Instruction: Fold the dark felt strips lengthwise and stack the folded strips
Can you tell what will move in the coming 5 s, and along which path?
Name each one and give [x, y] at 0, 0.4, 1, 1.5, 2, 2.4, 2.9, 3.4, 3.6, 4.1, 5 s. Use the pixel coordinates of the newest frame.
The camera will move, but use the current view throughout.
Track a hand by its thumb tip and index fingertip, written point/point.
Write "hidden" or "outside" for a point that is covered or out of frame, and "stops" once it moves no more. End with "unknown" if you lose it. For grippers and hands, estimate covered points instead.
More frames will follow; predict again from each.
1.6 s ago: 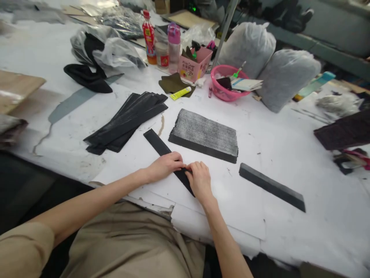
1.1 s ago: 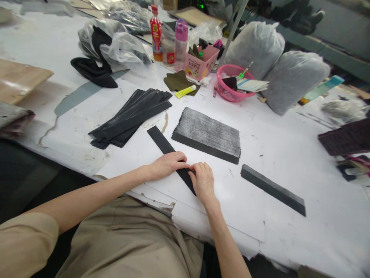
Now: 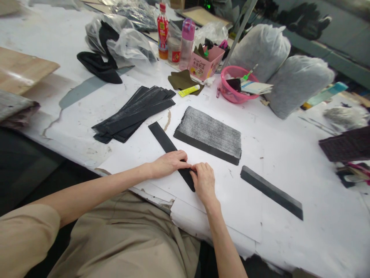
left hand: [187, 167]/[190, 169] [187, 169]/[191, 170] [188, 173]/[191, 174] [189, 174]/[192, 174] [189, 177]/[193, 177] [189, 178]/[195, 178] [188, 178]/[196, 179] [189, 179]/[197, 180] stops
right hand: [194, 171]/[192, 171] [195, 173]/[193, 173] [195, 176]/[193, 175] [196, 178]/[194, 178] [197, 180]/[195, 180] [199, 183]/[197, 182] [199, 184]/[199, 185] [198, 186]/[198, 186] [198, 186]/[199, 187] [199, 187]/[199, 189] [197, 190]/[198, 189]

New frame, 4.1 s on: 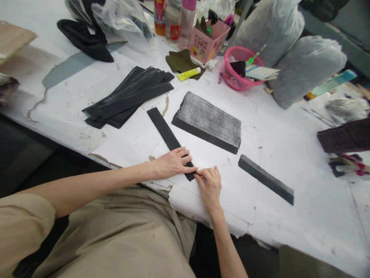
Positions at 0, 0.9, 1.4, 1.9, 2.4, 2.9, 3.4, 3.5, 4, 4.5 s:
right hand: [197, 173]/[197, 175] [195, 176]/[197, 175] [195, 176]/[196, 175] [198, 180]/[196, 176] [199, 176]/[199, 167] [192, 172]/[194, 162] [192, 171]/[193, 164] [192, 171]/[193, 163] [196, 172]/[195, 164] [192, 166]/[190, 161]

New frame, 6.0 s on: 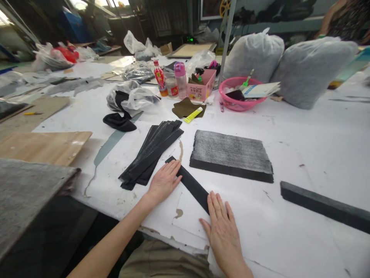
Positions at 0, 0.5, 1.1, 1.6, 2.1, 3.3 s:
dark felt strip: [193, 186] [195, 191] [193, 187] [194, 189] [197, 193] [193, 188]
left hand: [181, 177]/[182, 165] [177, 171]/[175, 158] [187, 185]/[191, 175] [187, 187]/[196, 183] [192, 190]/[194, 183] [193, 197]/[203, 194]
right hand: [202, 217]/[209, 195] [213, 234]/[224, 211] [193, 197]/[200, 180] [199, 214]/[207, 195] [222, 237]/[232, 222] [214, 210]/[214, 211]

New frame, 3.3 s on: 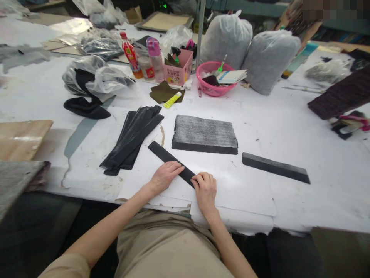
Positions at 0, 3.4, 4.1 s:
dark felt strip: [176, 165] [177, 168] [141, 137]
left hand: [176, 172]/[185, 169] [174, 163]/[177, 157] [152, 143]/[151, 134]
right hand: [193, 179]/[194, 180] [197, 179]/[197, 177] [209, 162]/[207, 160]

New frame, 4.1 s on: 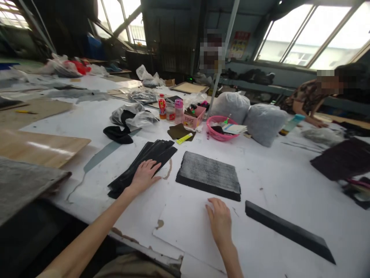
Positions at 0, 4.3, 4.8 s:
right hand: [210, 203]/[207, 200] [263, 229]/[262, 220] [265, 226]/[259, 215]

